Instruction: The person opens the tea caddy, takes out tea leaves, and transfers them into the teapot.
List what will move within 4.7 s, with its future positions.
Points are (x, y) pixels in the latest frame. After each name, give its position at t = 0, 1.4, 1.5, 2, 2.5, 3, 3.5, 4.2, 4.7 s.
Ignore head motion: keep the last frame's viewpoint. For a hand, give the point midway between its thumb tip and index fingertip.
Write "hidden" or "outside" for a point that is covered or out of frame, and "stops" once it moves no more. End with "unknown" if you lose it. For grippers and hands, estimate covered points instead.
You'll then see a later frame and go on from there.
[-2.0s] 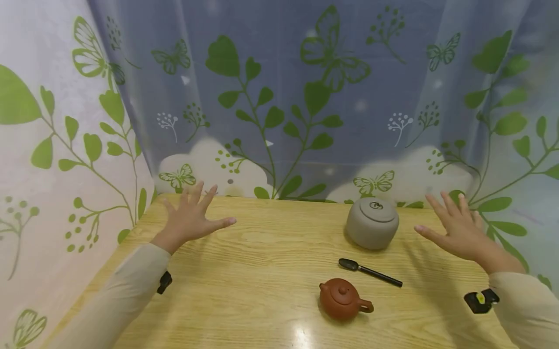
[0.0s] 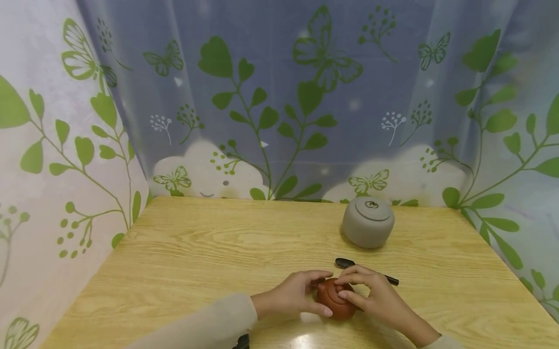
red clay teapot lid: (340, 291) (358, 281) (362, 282) (373, 290) stops
left hand: (330, 285) (333, 286) (332, 286) (332, 287) (332, 287) (332, 286) (332, 270) (338, 221) unknown
right hand: (334, 283) (354, 274) (357, 275) (368, 281) (369, 283) (367, 282) (368, 257) (373, 220) (369, 206)

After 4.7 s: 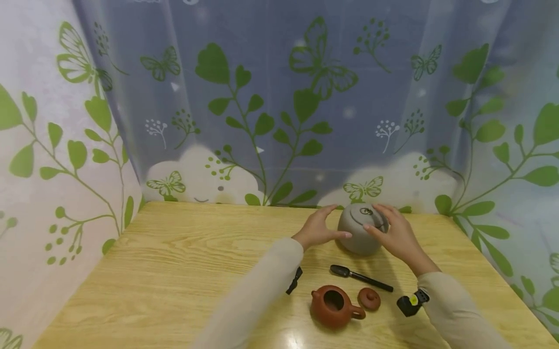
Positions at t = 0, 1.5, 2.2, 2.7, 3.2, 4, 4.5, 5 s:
grey tea caddy lid: (366, 214) (366, 214) (367, 213) (381, 210) (412, 228) (400, 261) (396, 267) (396, 267)
right hand: (364, 212) (362, 211) (363, 209) (379, 206) (407, 224) (395, 254) (391, 260) (391, 260)

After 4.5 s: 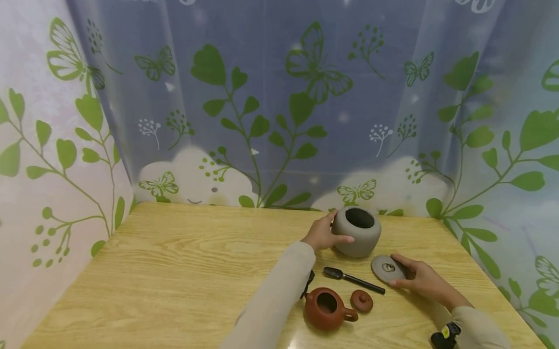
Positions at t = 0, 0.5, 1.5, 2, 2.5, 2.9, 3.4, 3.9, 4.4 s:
black tea scoop: (354, 280) (354, 280) (354, 280) (354, 280) (354, 280) (354, 279) (357, 276) (367, 273) (376, 264)
right hand: (384, 262) (383, 262) (371, 259) (355, 269) (350, 274) (349, 275) (352, 273) (363, 270) (375, 258)

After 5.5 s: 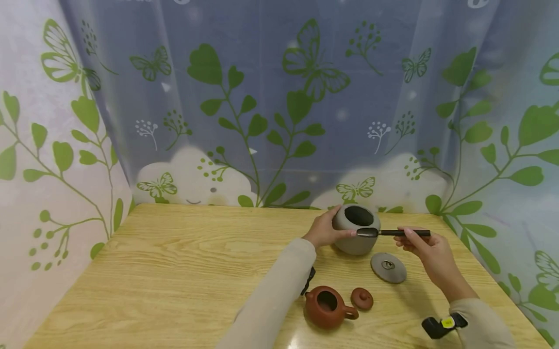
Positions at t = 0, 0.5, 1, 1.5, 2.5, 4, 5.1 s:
black tea scoop: (393, 233) (390, 215) (376, 215) (371, 217) (375, 220) (372, 220) (381, 219)
right hand: (395, 227) (389, 211) (373, 211) (365, 213) (370, 216) (366, 217) (384, 212)

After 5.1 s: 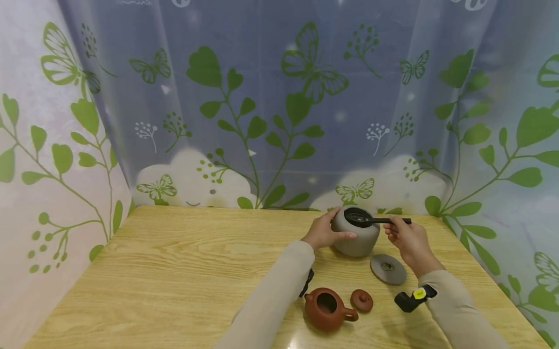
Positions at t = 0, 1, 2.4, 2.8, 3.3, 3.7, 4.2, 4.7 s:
black tea scoop: (380, 220) (364, 252) (345, 277) (349, 276) (366, 250) (377, 230) (381, 219) (373, 220)
right hand: (384, 214) (368, 240) (344, 260) (349, 259) (368, 239) (381, 224) (382, 213) (370, 214)

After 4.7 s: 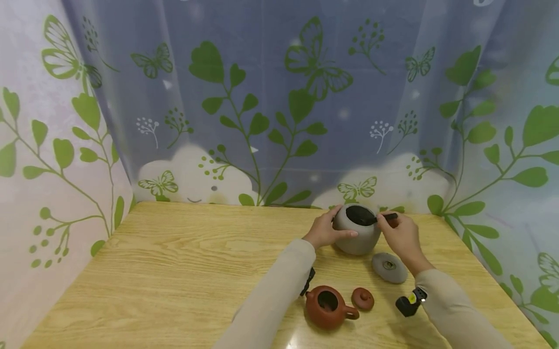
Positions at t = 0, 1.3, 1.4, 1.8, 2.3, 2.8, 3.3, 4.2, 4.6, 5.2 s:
black tea scoop: (376, 219) (375, 220) (376, 220) (379, 220) (383, 219) (387, 220) (381, 231) (361, 271) (356, 278) (352, 277)
right hand: (372, 213) (370, 215) (373, 214) (381, 213) (387, 213) (391, 213) (385, 224) (364, 257) (358, 261) (353, 261)

